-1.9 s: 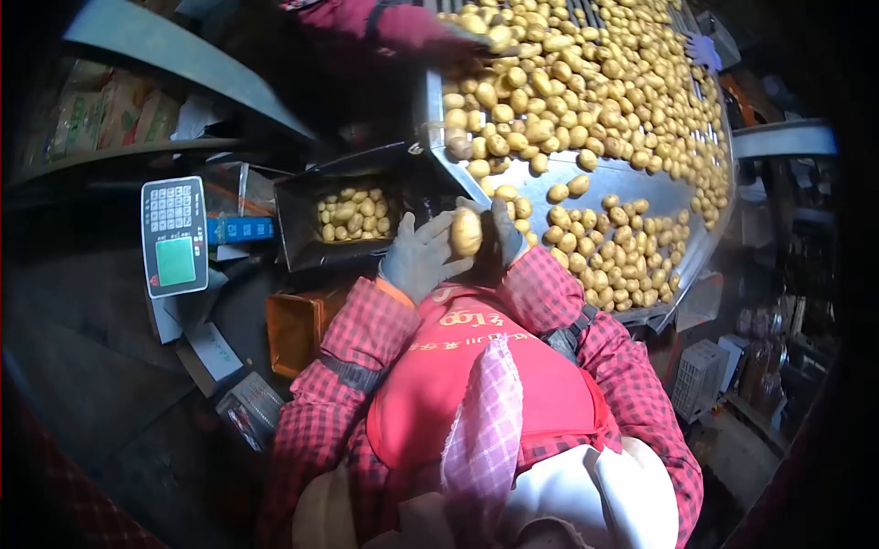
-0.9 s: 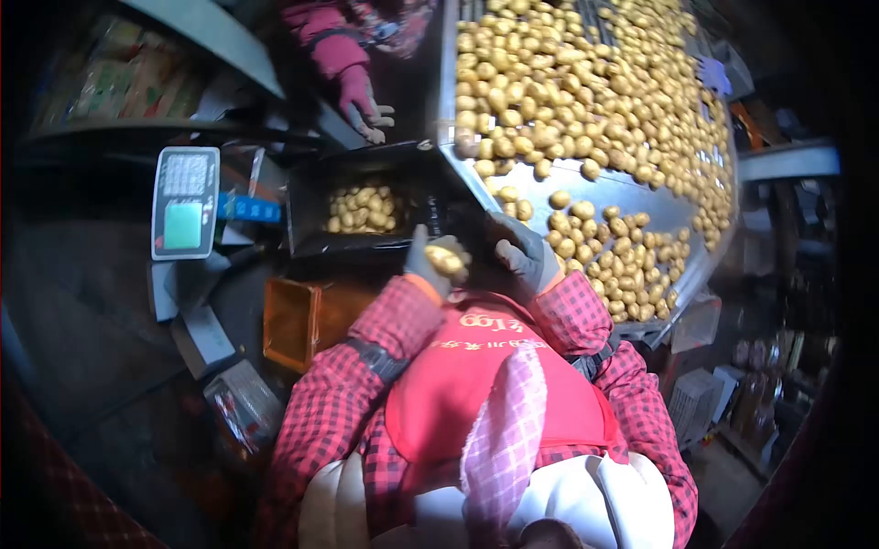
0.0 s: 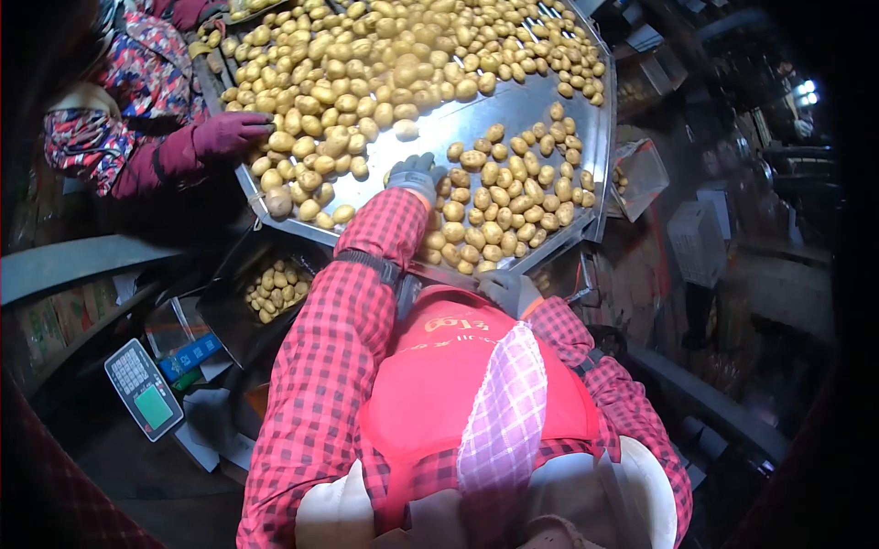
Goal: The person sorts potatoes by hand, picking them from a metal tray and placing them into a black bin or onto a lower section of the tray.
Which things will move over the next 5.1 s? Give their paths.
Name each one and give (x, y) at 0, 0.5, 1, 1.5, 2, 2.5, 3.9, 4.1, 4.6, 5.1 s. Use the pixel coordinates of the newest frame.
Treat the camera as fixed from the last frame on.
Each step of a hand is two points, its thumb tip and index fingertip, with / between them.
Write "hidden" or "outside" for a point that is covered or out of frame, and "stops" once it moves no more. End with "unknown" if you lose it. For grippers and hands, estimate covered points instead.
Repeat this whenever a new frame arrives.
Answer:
pair of potatoes: hidden (346, 215) (372, 273) hidden hidden hidden hidden hidden hidden hidden
pile of yellow potatoes: (511, 195) (507, 181) (515, 182) (507, 179) (520, 167) stops
left hand: (428, 185)/(443, 172) (340, 184)/(347, 190) (361, 242)/(382, 246) (243, 275)/(256, 276) (435, 184)/(444, 195) (452, 208)/(461, 222) (433, 221)/(443, 230) (427, 225)/(435, 234) (417, 243)/(451, 253) (401, 250)/(429, 257)
right hand: (483, 287)/(479, 280) (467, 233)/(443, 203) (452, 262)/(448, 252) (556, 180)/(557, 167) (494, 189)/(506, 170) (559, 208)/(567, 200) (479, 244)/(477, 230) (484, 250)/(481, 237) (495, 210)/(498, 195) (496, 215)/(496, 192)

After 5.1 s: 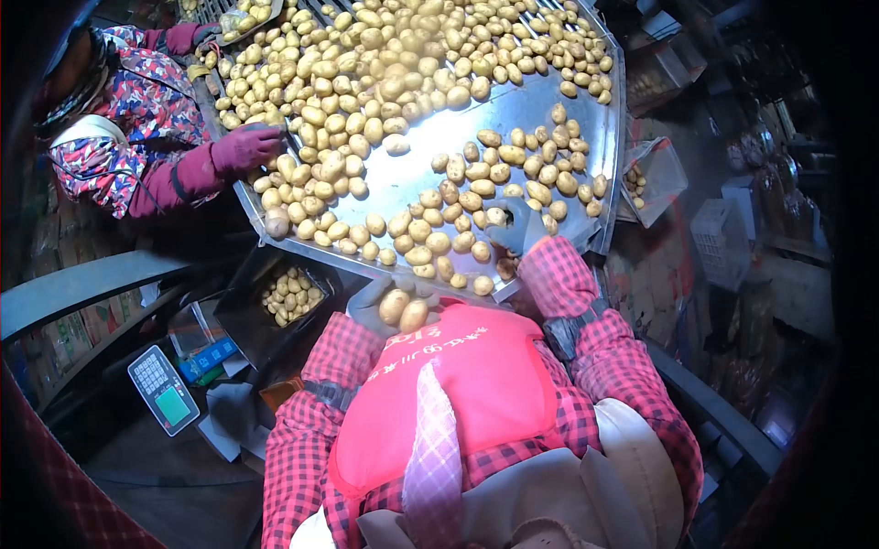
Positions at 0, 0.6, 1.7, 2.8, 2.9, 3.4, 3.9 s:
handful of potatoes: (402, 310) (409, 309) (426, 282) (348, 276) (309, 288) hidden hidden
yellow potato: (496, 217) (532, 215) hidden hidden hidden hidden hidden
left hand: (382, 274)/(410, 281) (387, 275)/(416, 275) (419, 246)/(442, 255) (321, 249)/(351, 246) (272, 278)/(301, 259) (292, 244)/(310, 235) (397, 234)/(433, 239)
right hand: (488, 232)/(490, 206) (518, 225)/(528, 198) (561, 187)/(575, 172) (509, 158)/(505, 144) (533, 137)/(536, 129) (551, 155)/(560, 136) (478, 247)/(477, 223)

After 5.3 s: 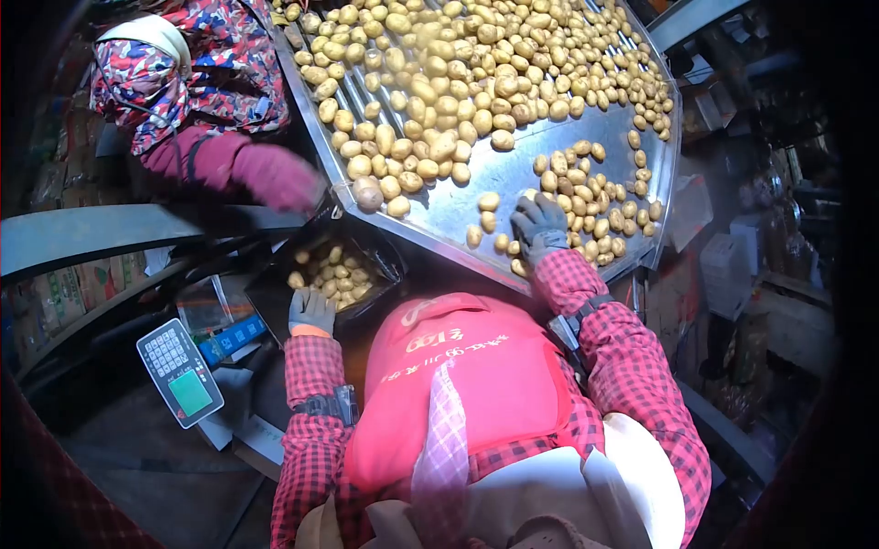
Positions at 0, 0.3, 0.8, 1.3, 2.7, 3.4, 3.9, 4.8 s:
dark strip of debris: hidden hidden (420, 185) (420, 185) (609, 203) hidden hidden hidden
pile of yellow potatoes: (584, 206) (585, 209) (587, 207) (589, 204) (569, 218) stops
left hand: (302, 301)/(300, 292) (307, 285)/(315, 277) (370, 251)/(391, 244) (410, 238)/(420, 244) (437, 228)/(436, 218) (449, 238)/(445, 232) (453, 240)/(443, 230) (456, 242)/(446, 232)
right hand: (514, 230)/(511, 212) (417, 177)/(424, 140) (509, 190)/(517, 185) (513, 247)/(512, 222) (665, 217)/(659, 214) (749, 292)/(747, 290) (771, 233)/(773, 232) (583, 215)/(582, 200)

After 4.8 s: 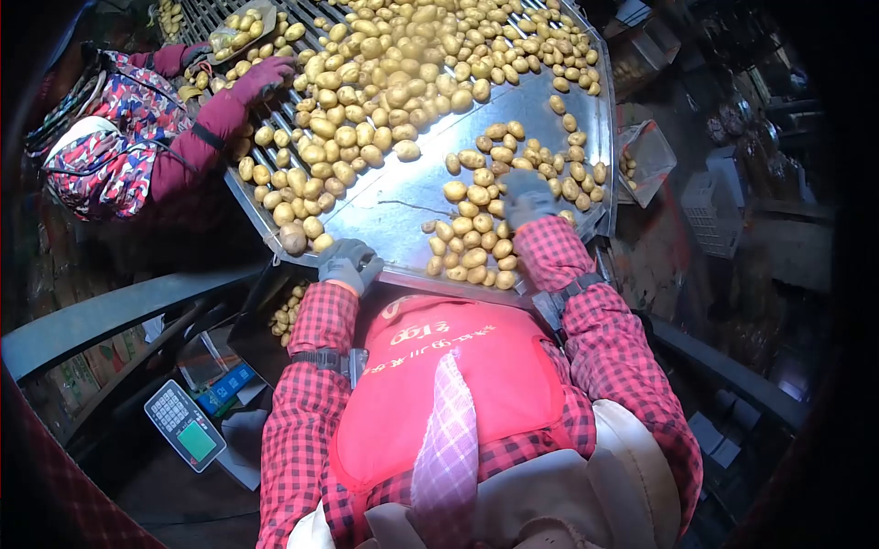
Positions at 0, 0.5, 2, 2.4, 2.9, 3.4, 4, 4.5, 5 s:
pile of yellow potatoes: (497, 203) (512, 190) (524, 181) (524, 181) (524, 181) (524, 181) (508, 195) (498, 215) (495, 216)
left hand: (380, 264)/(370, 256) (379, 262)/(371, 256) (304, 276)/(311, 271) (351, 242)/(347, 247) (342, 242)/(345, 250) (338, 239)/(344, 250) (337, 235)/(343, 244) stops
right hand: (507, 203)/(504, 187) (447, 193)/(444, 172) (424, 203)/(426, 195) (438, 223)/(437, 215) (635, 155)/(642, 154) (583, 144)/(592, 143) (485, 166)/(498, 130) (548, 188)/(547, 172) (561, 230)/(567, 217)

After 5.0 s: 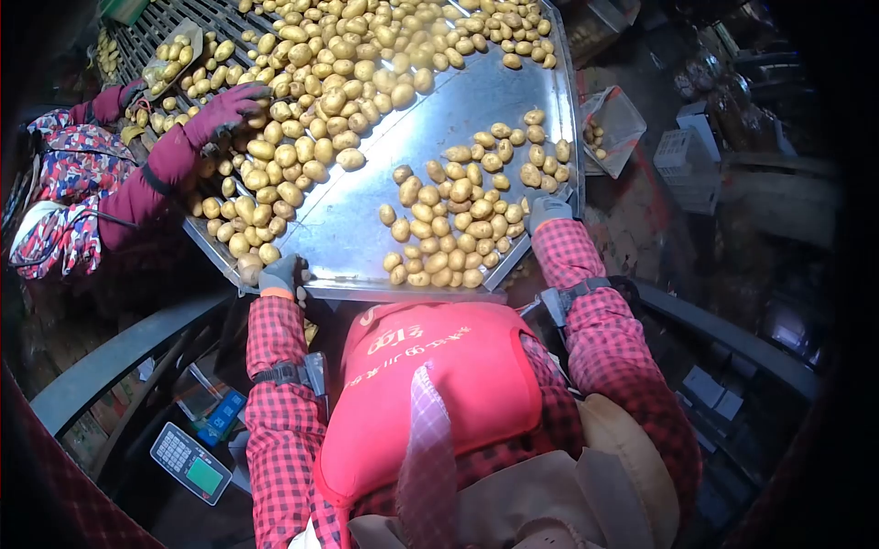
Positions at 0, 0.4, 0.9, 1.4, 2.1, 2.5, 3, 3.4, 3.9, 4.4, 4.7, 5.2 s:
handful of potatoes: hidden hidden (452, 216) (318, 338) hidden hidden hidden hidden hidden hidden hidden hidden
pile of yellow potatoes: (460, 206) (460, 206) (460, 206) (467, 202) (482, 190) (454, 202) (455, 213) (449, 213) (458, 217) (458, 219) (462, 226) (465, 230)
left hand: (294, 259)/(305, 265) (295, 256)/(305, 264) (329, 258)/(356, 258) (284, 317)/(312, 312) (253, 282)/(241, 275) (386, 231)/(382, 201) (459, 201)/(462, 160) (450, 203)/(450, 167) (464, 230)/(472, 182) (457, 223)/(469, 180) (471, 212)/(476, 174) (358, 73)/(326, 54)
right hand: (527, 217)/(532, 201) (524, 196)/(538, 180) (443, 225)/(436, 202) (408, 243)/(404, 205) (437, 269)/(423, 250) (503, 141)/(519, 109) (496, 154)/(505, 127) (501, 126)/(519, 101) (495, 163)/(501, 142) (499, 159)/(503, 144) (502, 153)/(504, 138) (499, 147)/(500, 138)

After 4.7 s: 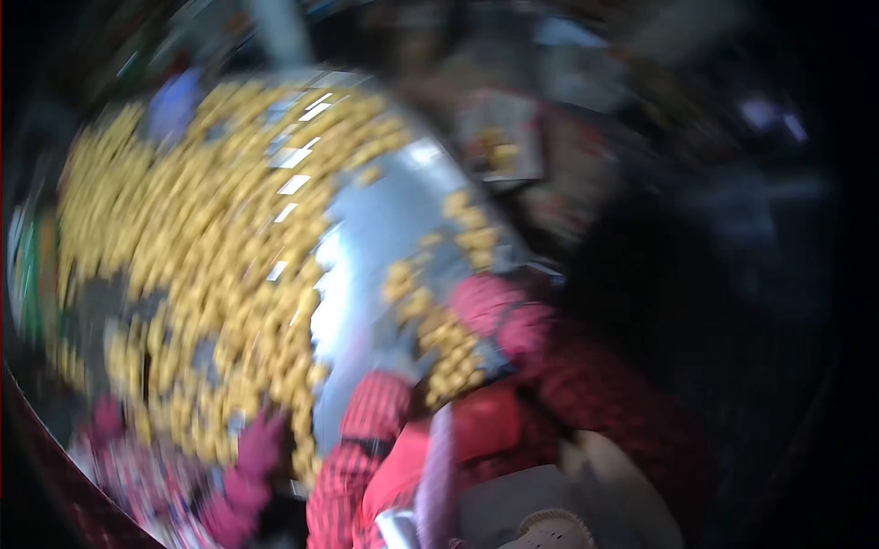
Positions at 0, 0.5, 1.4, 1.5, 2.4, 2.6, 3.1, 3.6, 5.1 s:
pile of yellow potatoes: (439, 323) (425, 335) (415, 357) (406, 361) (389, 385) (389, 392) (400, 364) (411, 357) (406, 389)
handful of potatoes: hidden hidden hidden hidden hidden hidden hidden (345, 391) (410, 457)
left hand: (434, 352)/(416, 318) (264, 314)/(229, 313) (327, 349)/(302, 333) (340, 369)/(313, 353) (358, 409)/(330, 396) (367, 409)/(342, 398) (368, 388)/(350, 371) (360, 386)/(335, 378) (397, 452)/(388, 426)
right hand: (422, 272)/(414, 257) (416, 274)/(411, 264) (414, 276)/(408, 263) (409, 278)/(401, 263) (341, 330)/(326, 311) (284, 330)/(267, 309) (356, 272)/(348, 259) (376, 326)/(348, 315) (338, 348)/(327, 344)

